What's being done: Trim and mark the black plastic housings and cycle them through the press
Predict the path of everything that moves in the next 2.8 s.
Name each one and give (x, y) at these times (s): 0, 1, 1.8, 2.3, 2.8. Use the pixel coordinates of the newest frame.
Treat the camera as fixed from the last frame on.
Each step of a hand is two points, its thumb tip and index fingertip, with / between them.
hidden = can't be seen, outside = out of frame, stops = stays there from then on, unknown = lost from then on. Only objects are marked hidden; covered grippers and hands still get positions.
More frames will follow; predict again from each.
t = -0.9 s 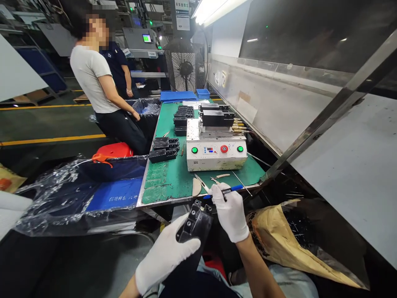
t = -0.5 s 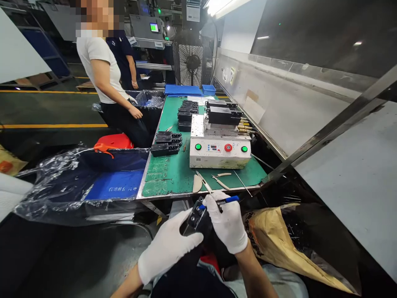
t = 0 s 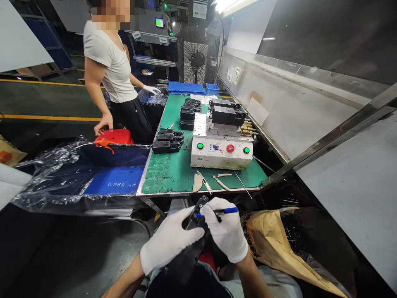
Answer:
blue marker pen: (220, 211) (277, 145) (258, 152) hidden hidden
black plastic housing: (193, 234) (166, 151) (171, 152) (166, 153) (166, 153)
black plastic housing: (225, 104) (225, 104) (225, 104) (227, 109) (219, 55)
left hand: (200, 230)/(205, 217) (170, 153)/(168, 148) (189, 134)/(186, 134) (227, 110)/(227, 107) (219, 61)/(214, 58)
right hand: (206, 207)/(204, 215) (270, 144)/(268, 144) (253, 152)/(253, 154) (248, 124)/(250, 118) (228, 116)/(227, 106)

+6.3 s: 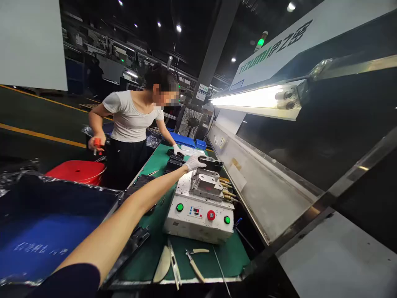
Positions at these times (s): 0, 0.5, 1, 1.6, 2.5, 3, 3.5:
black plastic housing: (210, 164) (210, 169) (208, 169) (208, 169) (208, 169) (207, 169) (208, 174)
black plastic housing: hidden hidden outside (216, 221) (207, 186) stops
left hand: (207, 161)/(207, 157) (212, 175)/(214, 169) outside (213, 214)/(211, 200) (206, 176)/(204, 174) (211, 161)/(208, 163) (209, 165)/(205, 162)

